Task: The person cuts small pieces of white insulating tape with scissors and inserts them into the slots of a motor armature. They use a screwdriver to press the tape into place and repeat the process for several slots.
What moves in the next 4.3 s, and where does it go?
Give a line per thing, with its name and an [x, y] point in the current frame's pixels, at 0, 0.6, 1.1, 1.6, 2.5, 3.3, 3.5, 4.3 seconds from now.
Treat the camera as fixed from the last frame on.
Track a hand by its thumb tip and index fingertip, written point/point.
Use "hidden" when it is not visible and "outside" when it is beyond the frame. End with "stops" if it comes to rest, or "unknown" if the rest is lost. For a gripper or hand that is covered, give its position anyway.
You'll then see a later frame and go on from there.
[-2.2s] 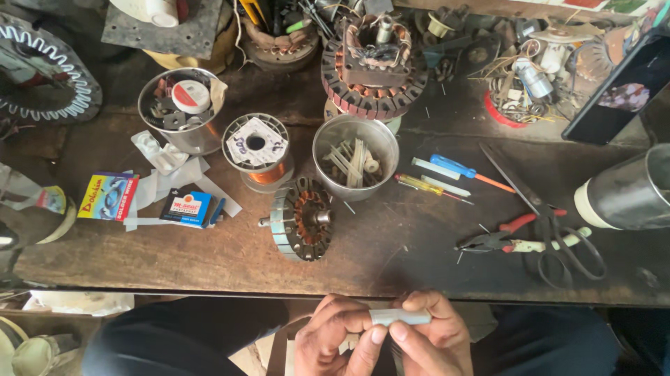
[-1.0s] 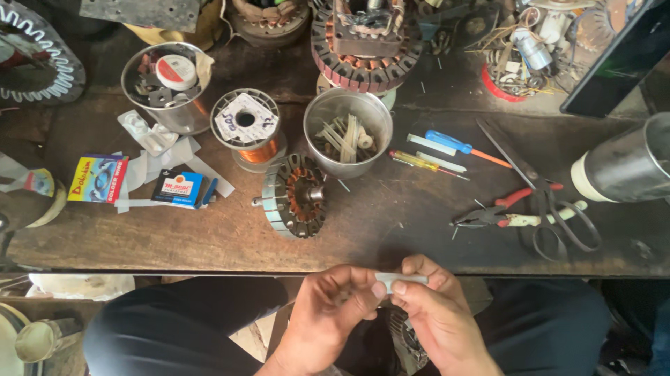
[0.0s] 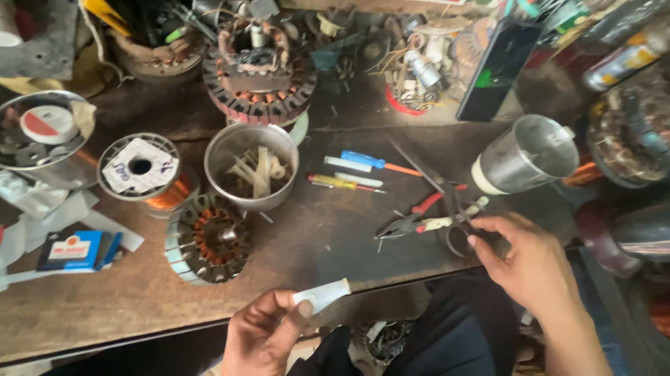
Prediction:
large metal scissors: [448, 195] [455, 203] [373, 322] [348, 323] [344, 328] [339, 323] [339, 323] [411, 243]
white insulating strip: [320, 296] [327, 279] [327, 258] [332, 265] [331, 269] [330, 265] [329, 260] [330, 293]
left hand: [309, 308]/[309, 305] [311, 301]/[307, 295] [313, 267]/[315, 268] [321, 275]/[321, 274] [321, 277]/[324, 273] [317, 278]/[318, 273] [316, 273]/[318, 270] [319, 306]/[331, 298]
right hand: [469, 240]/[478, 224] [468, 237]/[477, 235] [382, 362]/[369, 362] outside outside outside outside [346, 309]/[362, 302]

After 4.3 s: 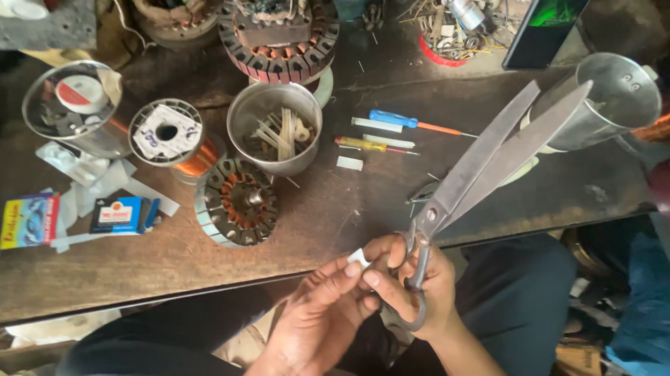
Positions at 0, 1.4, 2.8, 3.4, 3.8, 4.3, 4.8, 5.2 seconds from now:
large metal scissors: [445, 207] [414, 226] [383, 294] [378, 295] [378, 297] [409, 280] [389, 219] [461, 200]
white insulating strip: [358, 258] [347, 254] [348, 238] [349, 239] [349, 239] [356, 250] [365, 306] [375, 255]
left hand: [347, 270]/[359, 262] [347, 261]/[351, 257] [352, 241]/[357, 238] [354, 242]/[357, 239] [354, 243]/[358, 239] [361, 263]/[366, 257] [368, 315]/[370, 252] [363, 281]/[356, 227]
right hand: [375, 274]/[392, 267] [394, 300]/[399, 297] [381, 373]/[393, 367] outside/[392, 370] [372, 370]/[394, 371] [383, 332]/[399, 339] [381, 310]/[399, 295] [385, 270]/[400, 265]

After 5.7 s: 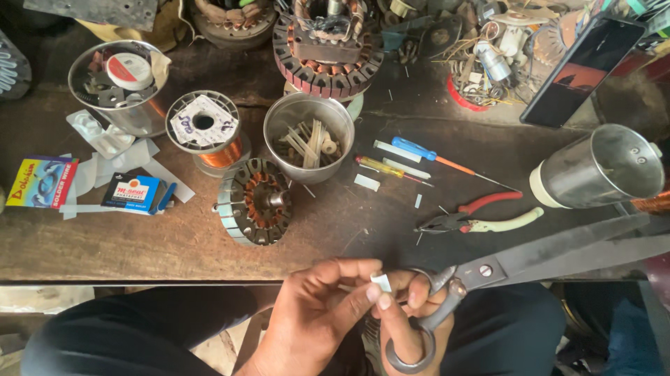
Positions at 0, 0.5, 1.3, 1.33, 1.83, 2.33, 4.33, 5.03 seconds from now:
large metal scissors: [492, 270] [505, 276] [381, 330] [380, 331] [380, 329] [377, 325] hidden [480, 187]
white insulating strip: [381, 283] [393, 309] [374, 262] [373, 261] [367, 263] [365, 259] hidden [366, 229]
left hand: [371, 295]/[376, 273] [382, 324]/[389, 307] [373, 263]/[372, 262] [373, 263]/[371, 262] [369, 264]/[366, 265] [368, 260]/[366, 261] [345, 221]/[347, 212] [344, 219]/[346, 219]
right hand: [386, 298]/[412, 295] [396, 328]/[427, 318] outside outside outside outside [380, 229]/[387, 214] [387, 236]/[392, 227]

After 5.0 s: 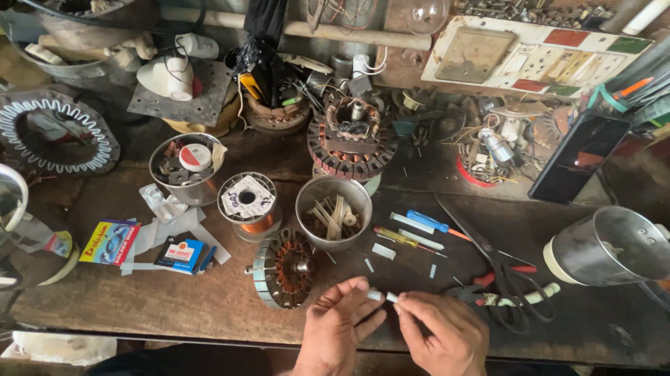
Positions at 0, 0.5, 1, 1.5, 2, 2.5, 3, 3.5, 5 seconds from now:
motor armature with copper windings and shaft: [284, 268] [284, 268] [284, 268] [284, 268] [304, 299] [316, 300] [324, 314] [325, 313] [343, 358]
white insulating strip: [383, 297] [377, 317] [335, 365] [364, 354] [397, 354] [381, 294] hidden hidden [370, 351]
left hand: [362, 286]/[364, 285] [366, 314]/[363, 301] [323, 349]/[315, 332] [285, 258]/[252, 224] [294, 304]/[301, 267] [288, 323]/[314, 263] [290, 346]/[316, 284] [296, 350]/[311, 283] [319, 365]/[320, 352]
right hand: [402, 305]/[407, 297] [380, 324]/[389, 315] [342, 369]/[342, 354] [373, 365]/[371, 344] [398, 354]/[399, 340] [401, 286]/[393, 278] [338, 333]/[330, 294] [333, 326]/[335, 299] [365, 369]/[365, 352]

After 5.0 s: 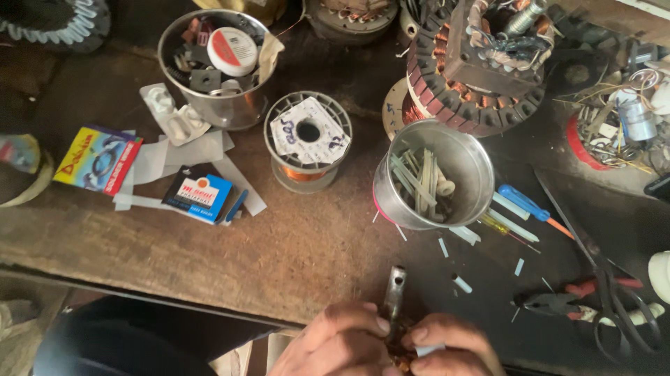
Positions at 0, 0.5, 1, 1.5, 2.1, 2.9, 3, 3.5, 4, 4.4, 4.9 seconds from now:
motor armature with copper windings and shaft: [396, 353] [389, 362] [391, 367] [389, 365] [386, 360] [390, 325] [390, 323] [382, 290] [369, 278] [381, 290] [399, 305]
white insulating strip: [429, 350] [429, 365] [429, 357] [429, 346] [426, 340] hidden hidden hidden [456, 282] [460, 299] [439, 326]
left hand: outside/[390, 363] [358, 368]/[367, 341] outside/[350, 370] [377, 373]/[389, 348] outside/[385, 349] [367, 348]/[381, 312] [366, 346]/[380, 310] [365, 313]/[369, 278] [360, 283]/[358, 256] [372, 296]/[370, 265] [395, 328]/[399, 297]
right hand: [419, 369]/[424, 352] [427, 375]/[418, 354] outside outside/[424, 359] [419, 373]/[417, 345] [394, 341]/[414, 301] [393, 339]/[413, 301] [407, 322]/[411, 281] [463, 296]/[460, 273] [462, 306]/[467, 284] [447, 321]/[454, 320]

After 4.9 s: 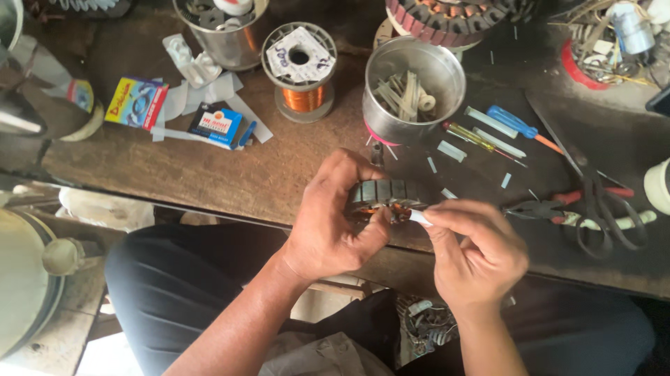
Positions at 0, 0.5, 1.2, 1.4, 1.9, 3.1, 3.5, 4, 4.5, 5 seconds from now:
white insulating strip: [420, 217] [412, 223] [413, 227] [407, 224] [408, 224] [406, 220] [406, 219] [406, 216] [406, 212] [405, 209]
left hand: [378, 213]/[378, 184] [379, 221]/[382, 191] [382, 226]/[388, 192] [382, 226]/[388, 192] [388, 227]/[388, 194] [390, 226]/[389, 193] [398, 227]/[399, 193] [403, 232]/[404, 187] [389, 231]/[393, 188] [399, 234]/[386, 187]
right hand: [427, 214]/[432, 211] [423, 220]/[430, 214] [419, 222]/[423, 215] [416, 219]/[417, 213] [419, 219]/[417, 216] [418, 223]/[422, 214] [422, 224]/[425, 219] [416, 216]/[412, 208] unknown

